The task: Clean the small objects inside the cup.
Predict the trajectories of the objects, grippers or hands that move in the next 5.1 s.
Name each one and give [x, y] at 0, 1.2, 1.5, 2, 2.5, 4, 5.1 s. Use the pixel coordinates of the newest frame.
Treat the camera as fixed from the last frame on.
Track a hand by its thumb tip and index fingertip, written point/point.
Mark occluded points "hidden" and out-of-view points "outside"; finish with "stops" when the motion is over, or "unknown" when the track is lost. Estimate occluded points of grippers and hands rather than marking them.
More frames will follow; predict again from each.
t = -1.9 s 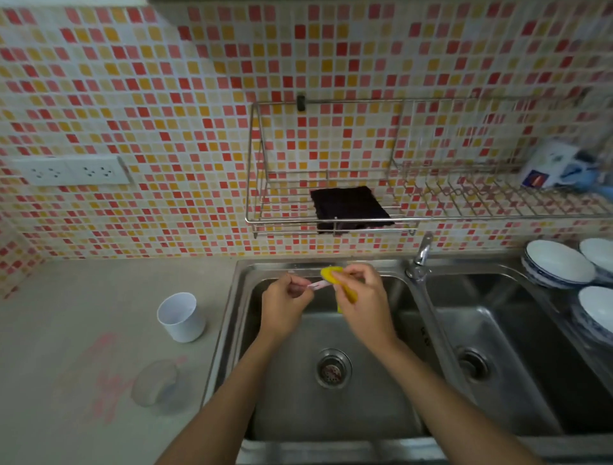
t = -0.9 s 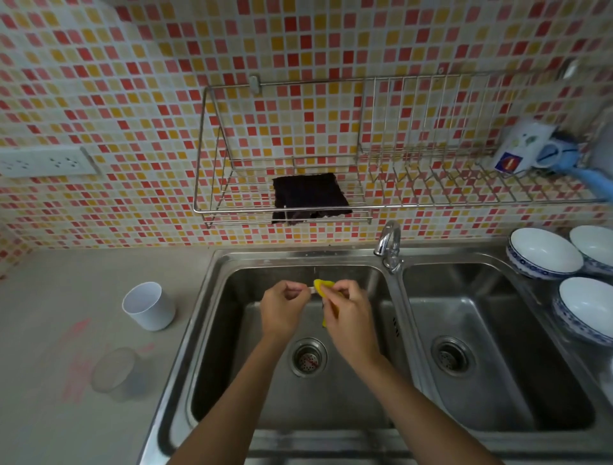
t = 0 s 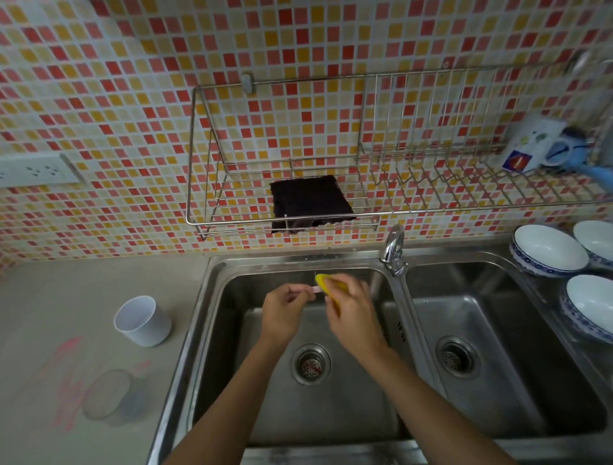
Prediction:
small white stick: [315, 290] [327, 291] [330, 291] [329, 286] [336, 290] [390, 287] [382, 283]
yellow and green sponge: [329, 283] [333, 284] [337, 283] [341, 281] [345, 282] [394, 276] [395, 318]
left hand: [306, 295]/[311, 294] [316, 290]/[321, 293] [321, 294]/[322, 288] [316, 278]/[322, 289] [322, 280]/[330, 292] [384, 281]/[383, 275] [377, 279]/[379, 269]
right hand: [329, 300]/[323, 275] [342, 302]/[334, 285] [348, 299]/[339, 285] [345, 299]/[342, 277] [349, 303]/[346, 277] [393, 285]/[396, 259] [401, 314]/[393, 301]

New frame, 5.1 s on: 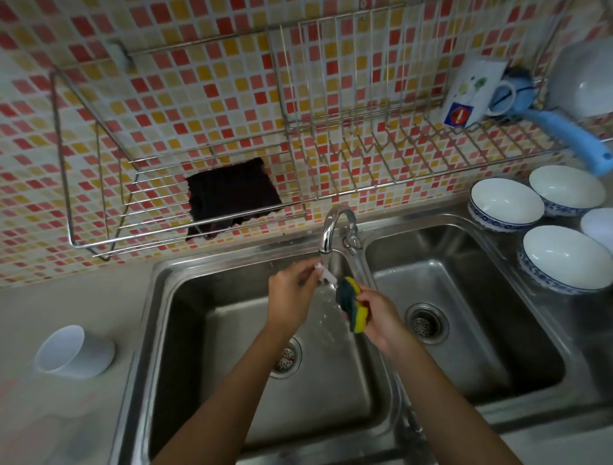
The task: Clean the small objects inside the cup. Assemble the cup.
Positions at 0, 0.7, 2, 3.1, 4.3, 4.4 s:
small white stick: [326, 274] [267, 301] [248, 340] [46, 316] [42, 359] [32, 364]
yellow and green sponge: [351, 303] [337, 299] [341, 303] [135, 209] [155, 213] [155, 213]
white plastic cup: [75, 353] [75, 353] [75, 353] [75, 353] [53, 355] [36, 369]
left hand: [319, 271]/[322, 258] [255, 301]/[252, 293] [251, 340]/[252, 333] [33, 309]/[36, 303] [30, 354]/[41, 344] outside/[8, 361]
right hand: [356, 299]/[348, 285] [330, 280]/[321, 283] [335, 307]/[333, 313] [102, 192]/[127, 217] [28, 391]/[60, 338] [26, 402]/[57, 346]

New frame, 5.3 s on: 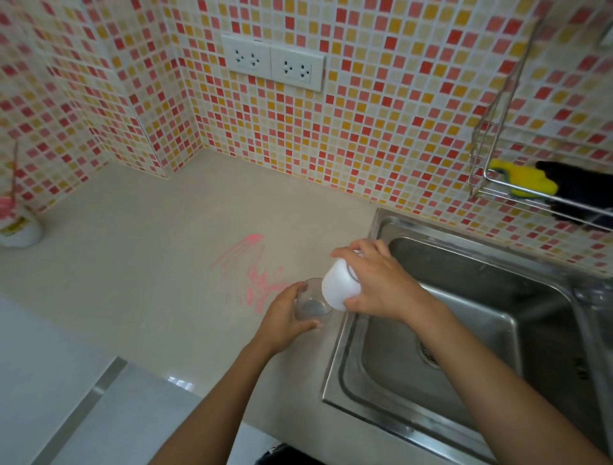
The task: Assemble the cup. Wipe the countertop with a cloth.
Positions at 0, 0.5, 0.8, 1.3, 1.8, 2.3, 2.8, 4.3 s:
white plastic cup: [341, 285] [319, 291] [310, 293] [311, 297] [312, 300] [333, 308] stops
clear plastic cup: [311, 301] [302, 306] [298, 309] [301, 314] hidden hidden hidden hidden
black cloth: [579, 193] [579, 193] [579, 193] [579, 193] [579, 193] [579, 193] [579, 193] [416, 264]
left hand: [323, 323]/[307, 283] [324, 324]/[313, 286] [325, 324]/[313, 282] [326, 325]/[311, 282] [322, 326]/[310, 284] [301, 288]/[287, 252] [547, 209]/[544, 157] [358, 289]/[338, 261]
right hand: [345, 301]/[333, 248] [320, 306]/[315, 254] [301, 311]/[299, 260] [322, 276]/[314, 267] [320, 276]/[313, 264] [385, 313]/[404, 279] outside [431, 273]/[425, 255]

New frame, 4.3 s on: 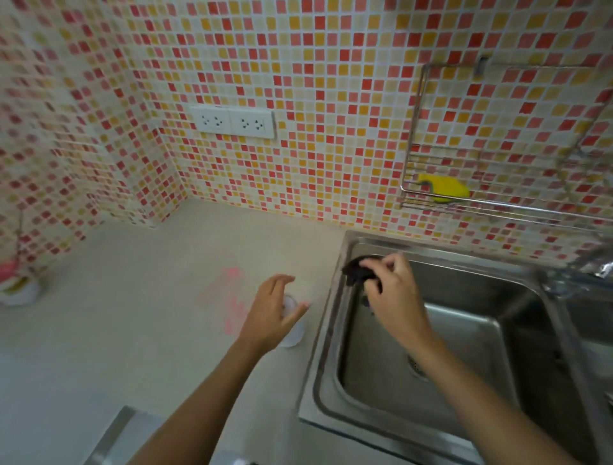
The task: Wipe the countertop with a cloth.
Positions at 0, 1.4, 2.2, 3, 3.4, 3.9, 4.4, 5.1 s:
white plastic cup: [291, 321] [170, 252] [146, 242] [165, 234] [187, 232] [196, 233] [197, 231] [199, 226]
black cloth: [362, 272] [258, 290] [250, 275] [314, 258] [248, 247] [258, 291] [314, 281] [318, 288]
left hand: [310, 300]/[294, 279] [191, 266]/[168, 244] [167, 257]/[144, 233] [183, 250]/[165, 226] [202, 244]/[185, 223] [211, 246]/[194, 224] [213, 243]/[194, 222] [214, 240]/[197, 216]
right hand: [372, 278]/[365, 262] [237, 288]/[243, 273] [228, 269]/[237, 255] [296, 247]/[308, 238] [232, 243]/[237, 230] [239, 286]/[247, 268] [293, 274]/[303, 261] [296, 281]/[309, 267]

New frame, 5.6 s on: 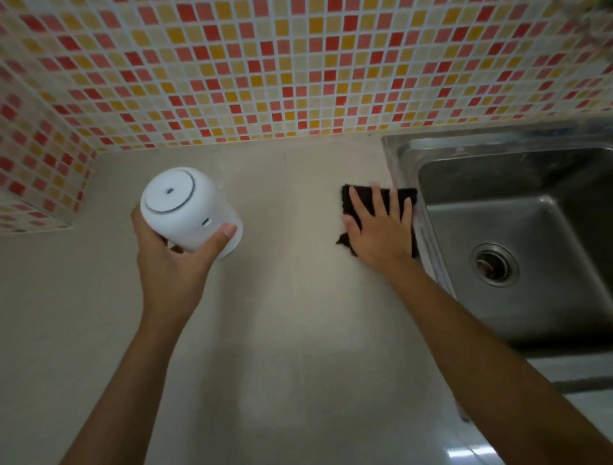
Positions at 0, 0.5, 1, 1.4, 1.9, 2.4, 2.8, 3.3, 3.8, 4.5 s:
white plastic cup: [189, 211] [164, 209] [156, 222] [202, 213] [255, 244] [278, 252] stops
black cloth: [378, 219] [279, 330] [293, 253] [362, 312] [366, 287] [371, 339] [369, 341] [398, 323] outside outside
left hand: [229, 226]/[166, 187] [205, 222]/[137, 187] [198, 234]/[127, 202] [241, 226]/[174, 193] [291, 260]/[232, 222] [311, 281]/[259, 238] [346, 314]/[339, 291] [369, 276]/[367, 278] outside/[604, 161] outside
right hand: [350, 217]/[357, 192] [251, 355]/[238, 315] [265, 261]/[267, 232] [330, 319]/[327, 284] [335, 290]/[339, 255] [334, 341]/[339, 300] [396, 308]/[390, 282] [445, 284]/[438, 281] outside outside

